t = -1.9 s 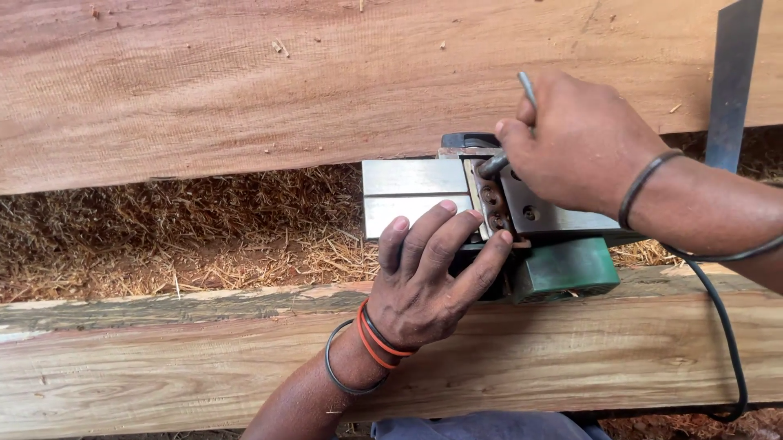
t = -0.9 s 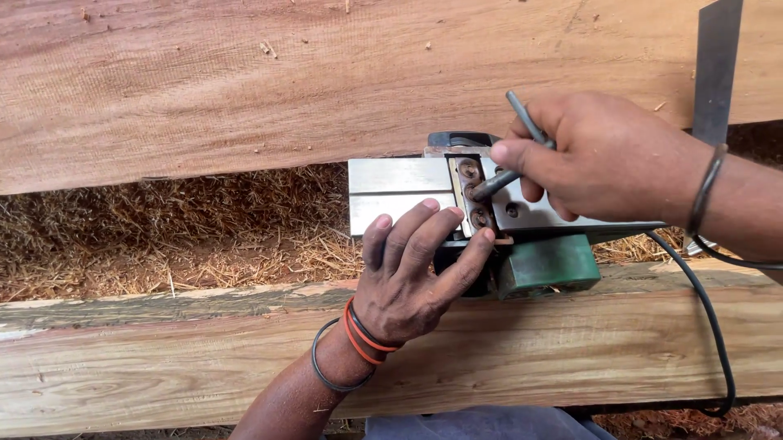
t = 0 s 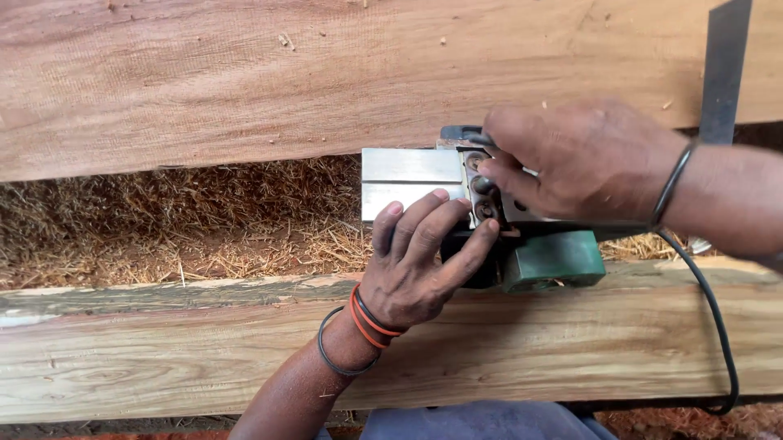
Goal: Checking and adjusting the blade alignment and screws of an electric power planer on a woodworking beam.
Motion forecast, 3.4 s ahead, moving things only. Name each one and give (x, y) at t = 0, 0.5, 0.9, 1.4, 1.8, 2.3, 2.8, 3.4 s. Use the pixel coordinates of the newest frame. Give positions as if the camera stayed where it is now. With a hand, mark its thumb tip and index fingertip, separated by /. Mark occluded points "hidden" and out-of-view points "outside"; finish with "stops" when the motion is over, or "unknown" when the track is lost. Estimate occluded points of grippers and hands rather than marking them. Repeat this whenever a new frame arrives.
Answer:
green electric planer: (511, 208) (512, 202) (511, 204) (505, 203) (505, 201) (510, 207) (513, 212) (532, 212)
metal T-handle socket wrench: (499, 169) (539, 191) (531, 192) (529, 191) (534, 187) (510, 207) (589, 108) (604, 71)
right hand: (498, 165)/(521, 153) (521, 176)/(543, 186) (519, 167)/(559, 223) (518, 178)/(537, 179) (511, 178)/(527, 154) (515, 202)/(502, 196) (582, 114)/(596, 91) (543, 211)/(552, 163)

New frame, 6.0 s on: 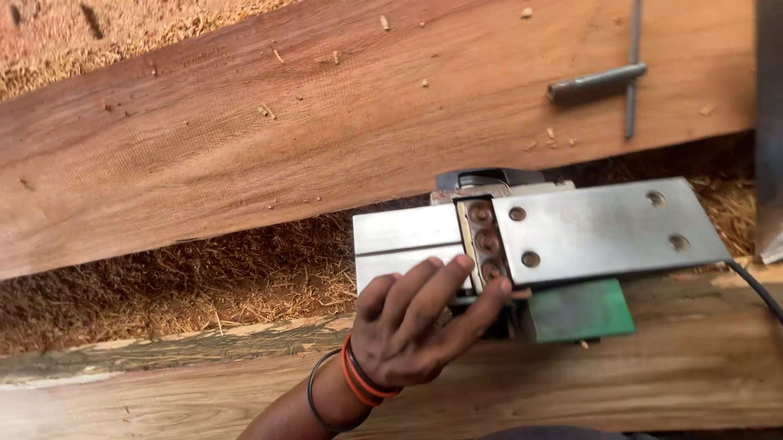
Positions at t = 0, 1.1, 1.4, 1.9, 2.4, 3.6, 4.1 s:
green electric planer: (524, 251) (537, 264) (537, 261) (522, 254) (515, 253) (512, 258) (508, 259)
left hand: (490, 285)/(503, 274) (479, 317)/(512, 291) (516, 342)/(474, 216) (478, 292)/(456, 199) (472, 285)/(446, 196) (466, 283)/(444, 196) (461, 286)/(449, 190)
right hand: (753, 407)/(707, 382) (523, 336)/(508, 275) (523, 333)/(509, 274) (578, 295)/(586, 235) (546, 240)/(549, 218) (485, 206)/(480, 198) (484, 213)/(482, 199)

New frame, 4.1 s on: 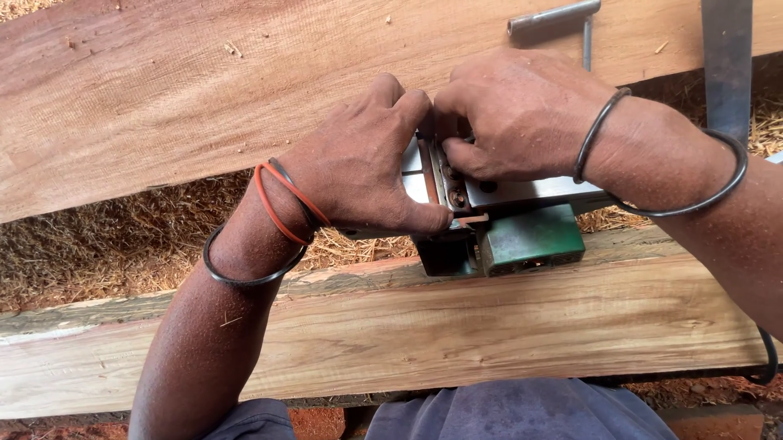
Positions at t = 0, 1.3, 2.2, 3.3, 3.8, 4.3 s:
left hand: (439, 214)/(428, 122) (439, 220)/(417, 132) (435, 220)/(415, 134) stops
right hand: (462, 145)/(460, 134) (454, 148)/(468, 131) (452, 141)/(464, 132) (455, 171)/(470, 163) (467, 204)/(470, 188) (462, 200)/(473, 190)

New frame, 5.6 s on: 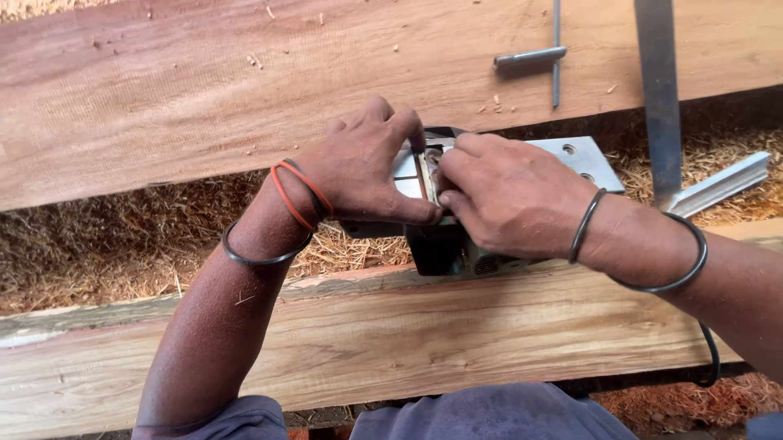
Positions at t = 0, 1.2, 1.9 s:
green electric planer: (475, 196) (494, 195) (480, 178)
steel try square: (661, 100) (676, 73) (677, 43)
left hand: (434, 213)/(409, 145) (462, 236)/(463, 200) (455, 222)/(451, 186)
right hand: (448, 192)/(455, 185) (648, 78)/(664, 63) (537, 51)/(553, 30)

